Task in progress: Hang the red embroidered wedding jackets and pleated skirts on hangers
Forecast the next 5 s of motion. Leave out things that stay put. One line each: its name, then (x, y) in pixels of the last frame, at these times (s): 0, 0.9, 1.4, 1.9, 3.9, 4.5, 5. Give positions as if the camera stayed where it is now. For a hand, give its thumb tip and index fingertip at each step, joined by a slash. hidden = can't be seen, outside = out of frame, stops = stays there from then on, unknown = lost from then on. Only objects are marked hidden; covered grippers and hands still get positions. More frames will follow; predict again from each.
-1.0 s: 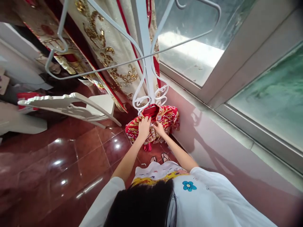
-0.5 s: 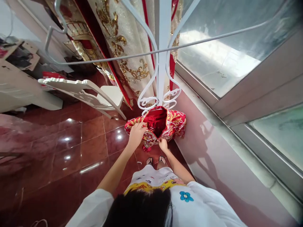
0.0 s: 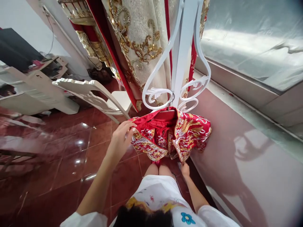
red embroidered wedding jacket: (173, 140) (191, 141) (193, 152) (206, 171) hidden hidden hidden
red pleated embroidered skirt: (156, 134) (156, 134) (156, 134) (156, 134) (169, 150) (161, 141) (164, 140)
left hand: (133, 131)/(136, 129) (132, 121)/(136, 119) unknown

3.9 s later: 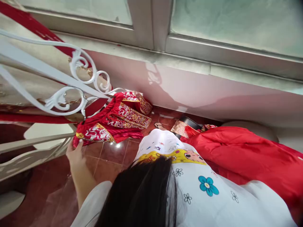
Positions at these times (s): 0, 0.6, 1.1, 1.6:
red pleated embroidered skirt: (116, 120) (109, 120) (115, 117) (112, 117)
left hand: (82, 141)/(76, 139) (86, 136)/(90, 138) (121, 117)/(119, 117) (124, 121)/(128, 121)

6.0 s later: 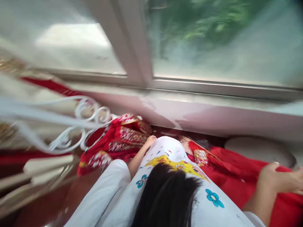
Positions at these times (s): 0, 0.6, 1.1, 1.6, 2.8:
left hand: (155, 137)/(154, 137) (112, 148)/(109, 141) (129, 165)/(128, 165) (126, 166)/(124, 164) (115, 153)/(120, 151)
right hand: (270, 158)/(297, 157) (116, 143)/(110, 137) (132, 146)/(138, 142) (147, 138)/(148, 135) (120, 148)/(123, 148)

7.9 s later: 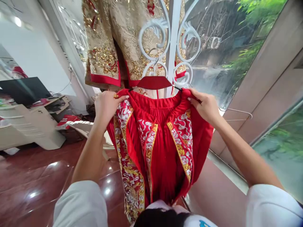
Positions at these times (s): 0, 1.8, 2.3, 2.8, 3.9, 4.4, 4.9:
red pleated embroidered skirt: (156, 148) (154, 177) (165, 209) (174, 207) (156, 162) (147, 149) (147, 149)
red and black hanger: (154, 83) (151, 93) stops
left hand: (127, 96)/(118, 102) (110, 153)/(119, 148) unknown
right hand: (189, 100)/(186, 90) (191, 138)/(183, 135) (201, 203)/(189, 193) (205, 186)/(194, 181) unknown

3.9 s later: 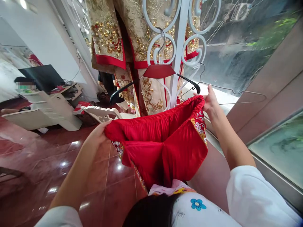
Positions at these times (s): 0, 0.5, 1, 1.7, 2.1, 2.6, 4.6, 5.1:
red pleated embroidered skirt: (160, 144) (151, 131) (151, 130) (159, 135) (161, 129) (155, 122) (155, 124) (154, 128)

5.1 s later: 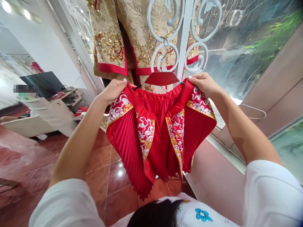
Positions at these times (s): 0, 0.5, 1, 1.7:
red pleated embroidered skirt: (159, 134) (163, 132) (161, 129) (159, 125)
left hand: (129, 79)/(134, 88) (131, 100)/(131, 98) (151, 122)/(154, 123) (149, 154)/(147, 146)
right hand: (187, 77)/(185, 85) (191, 79)/(188, 85) (186, 99)/(187, 92) (177, 135)/(178, 137)

